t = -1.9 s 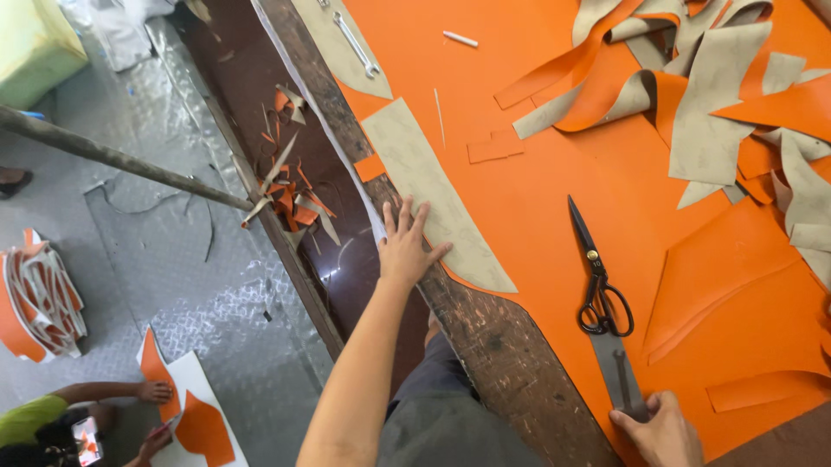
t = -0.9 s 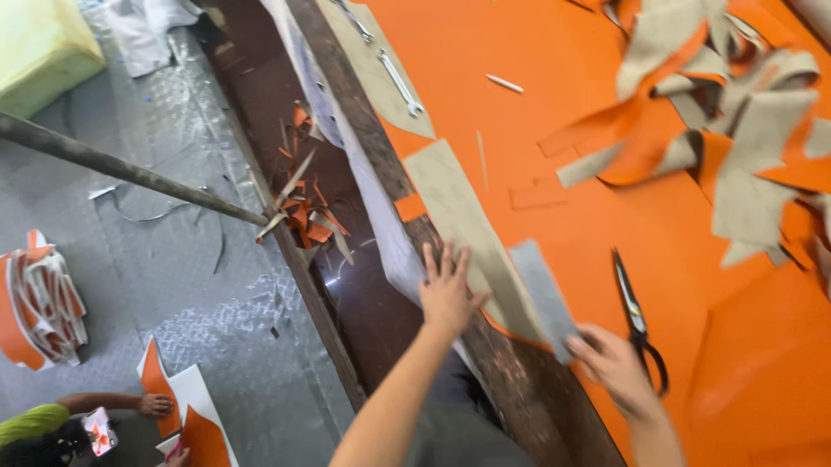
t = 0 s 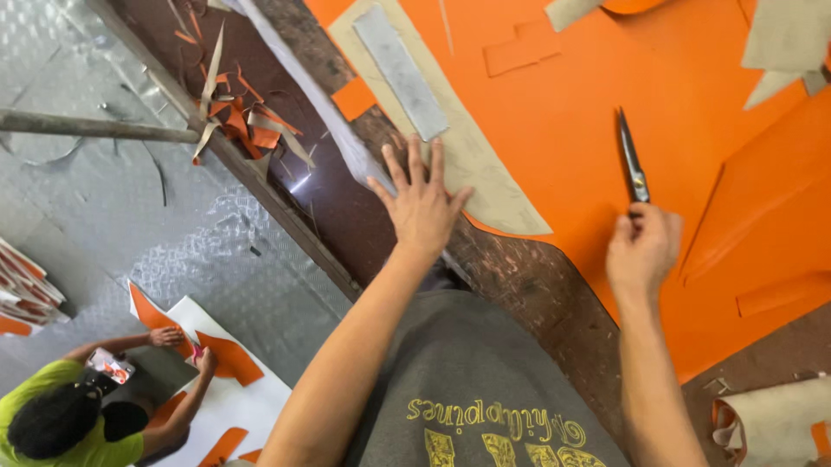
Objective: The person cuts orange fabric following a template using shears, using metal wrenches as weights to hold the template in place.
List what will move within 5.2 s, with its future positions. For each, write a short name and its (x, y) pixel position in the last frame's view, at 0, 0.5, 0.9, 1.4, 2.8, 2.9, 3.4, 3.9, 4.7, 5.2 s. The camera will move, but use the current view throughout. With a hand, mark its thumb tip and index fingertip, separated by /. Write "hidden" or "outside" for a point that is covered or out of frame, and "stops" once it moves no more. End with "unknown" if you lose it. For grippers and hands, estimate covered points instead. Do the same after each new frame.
black tailor shears: (639, 184) (630, 185) (649, 258) (604, 347) (602, 298) (602, 291) (593, 273) (573, 241) (556, 224) (551, 218)
left hand: (473, 193)/(440, 145) (455, 286)/(473, 263) (521, 239)/(510, 207) (521, 253)/(516, 208) (530, 255)/(520, 208) (531, 254)/(519, 207) (533, 244)/(512, 208) (534, 243)/(513, 206) (544, 255)/(522, 218) (544, 256)/(525, 222)
right hand: (616, 217)/(630, 205) (626, 247)/(650, 231) (670, 304)/(653, 297) (640, 399)/(608, 384) (655, 346)/(627, 328) (651, 342)/(626, 325) (635, 320)/(610, 305) (611, 290)/(593, 277) (594, 270)/(577, 262) (584, 261)/(571, 255)

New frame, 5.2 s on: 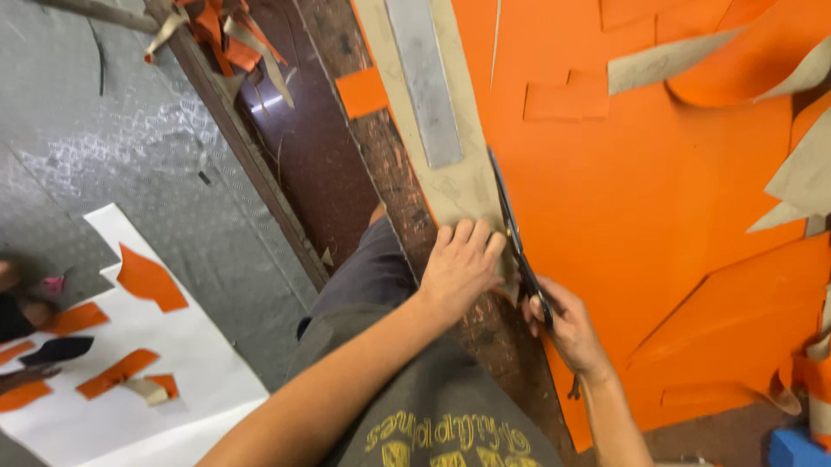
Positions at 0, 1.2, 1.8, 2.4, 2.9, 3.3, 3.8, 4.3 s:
black tailor shears: (517, 241) (502, 210) (499, 177) (497, 141) (494, 136) (491, 119) (528, 95) outside
left hand: (497, 278)/(494, 241) (431, 171)/(432, 103) (413, 141)/(391, 23) (410, 134)/(396, 18) (417, 160)/(403, 47) (419, 159)/(405, 47) (426, 151)/(411, 43) (421, 118)/(414, 28)
right hand: (533, 299)/(519, 282) (520, 266)/(504, 250) (515, 240)/(502, 224) (510, 209)/(497, 195) (508, 205)/(498, 190) (505, 183)/(495, 168) (581, 131)/(543, 140) outside

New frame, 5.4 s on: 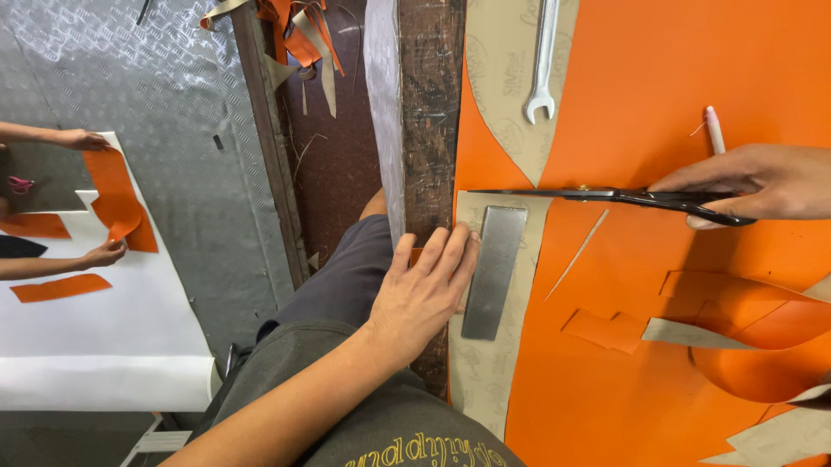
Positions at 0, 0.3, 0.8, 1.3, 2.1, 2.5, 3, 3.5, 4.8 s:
black tailor shears: (604, 196) (596, 194) (644, 199) (507, 387) (434, 306) (435, 291) (431, 292) (428, 278) (429, 257)
left hand: (456, 306)/(472, 235) (453, 302)/(472, 235) (457, 293)/(476, 229) (446, 238)/(467, 209) (442, 190)/(457, 163) (439, 188)/(456, 159) (435, 183)/(462, 156) (431, 164)/(459, 151) (441, 135)/(457, 119)
right hand: (696, 218)/(663, 195) (680, 217)/(644, 191) (702, 272)/(670, 240) (512, 449)/(502, 417) (431, 367)/(423, 340) (428, 354)/(424, 326) (428, 357)/(421, 332) (424, 344)/(418, 319) (422, 326)/(417, 299)

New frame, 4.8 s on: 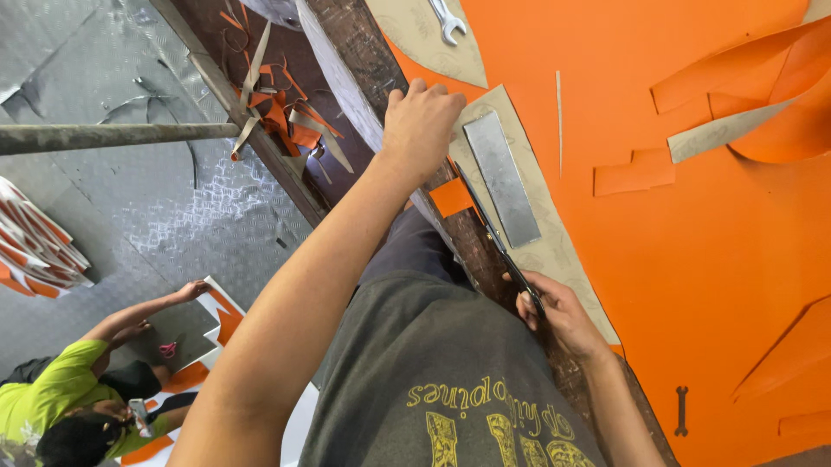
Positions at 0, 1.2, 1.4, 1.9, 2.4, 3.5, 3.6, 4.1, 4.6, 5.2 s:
black tailor shears: (497, 241) (486, 237) (480, 235) (478, 313) (568, 354) (381, 162) (375, 135) (369, 92) (381, 85) (354, 56)
left hand: (447, 139)/(452, 120) (444, 113)/(449, 113) (443, 116)/(449, 114) (436, 171)/(453, 156) (386, 175)/(426, 173) (507, 196)/(521, 214) (509, 191)/(523, 209) (494, 178)/(510, 198) (494, 170)/(509, 190) (490, 152)/(507, 176)
right hand: (524, 301)/(508, 281) (506, 288)/(492, 272) (505, 287)/(490, 271) (523, 370)/(508, 344) (541, 412)/(526, 376) (340, 150)/(345, 128) (326, 118)/(335, 97) (333, 61)/(343, 45) (367, 60)/(360, 33) (327, 15)/outside

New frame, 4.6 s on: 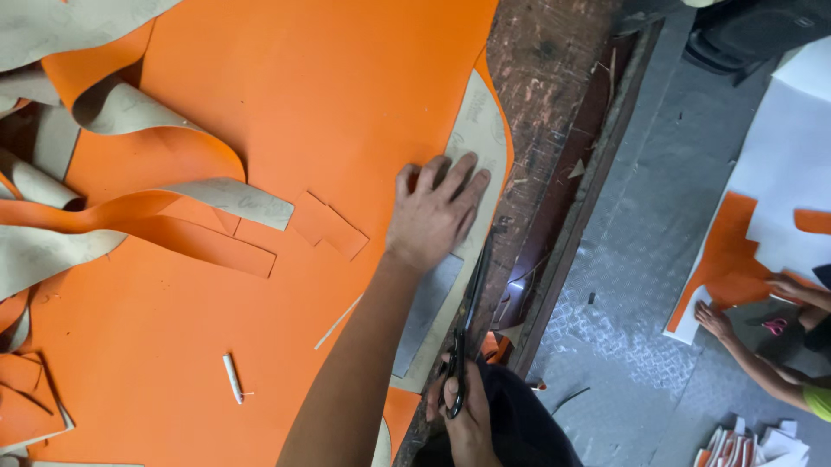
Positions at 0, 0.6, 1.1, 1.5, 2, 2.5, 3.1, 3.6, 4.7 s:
black tailor shears: (464, 330) (457, 337) (461, 308) (463, 309) (470, 300) (480, 271) (488, 256) (493, 247) (502, 220)
left hand: (473, 205)/(484, 173) (459, 226)/(470, 195) (446, 239)/(458, 206) (445, 239)/(457, 207) (441, 235)/(452, 195) (437, 223)/(447, 149) (432, 224)/(444, 155) (431, 224)/(443, 157) (422, 212)/(438, 149)
right hand: (453, 374)/(441, 357) (444, 389)/(433, 378) (451, 357)/(437, 343) (452, 358)/(441, 343) (467, 353)/(455, 331) (484, 326)/(469, 312) (499, 308)/(483, 296) (510, 294)/(492, 284) (527, 273)/(511, 261)

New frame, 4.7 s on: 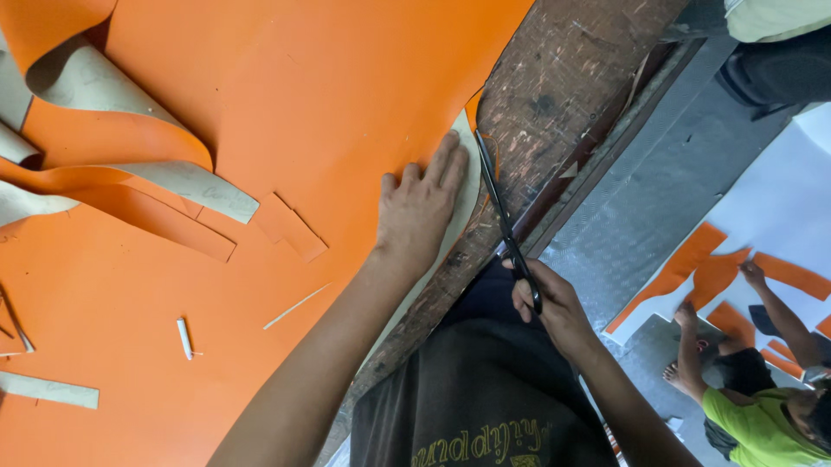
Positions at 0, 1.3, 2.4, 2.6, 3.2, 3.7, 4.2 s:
black tailor shears: (505, 226) (508, 213) (525, 206) (601, 217) (566, 244) (505, 198) (546, 186)
left hand: (428, 207)/(456, 145) (427, 209)/(458, 140) (431, 207)/(461, 140) (428, 209)/(456, 142) (508, 198)/(491, 142) (436, 186)/(434, 152) (442, 183)/(439, 148)
right hand: (520, 283)/(506, 267) (520, 271)/(505, 250) (538, 271)/(525, 250) (599, 274)/(580, 259) (580, 299)/(561, 285) (530, 248)/(513, 236) (559, 242)/(540, 226)

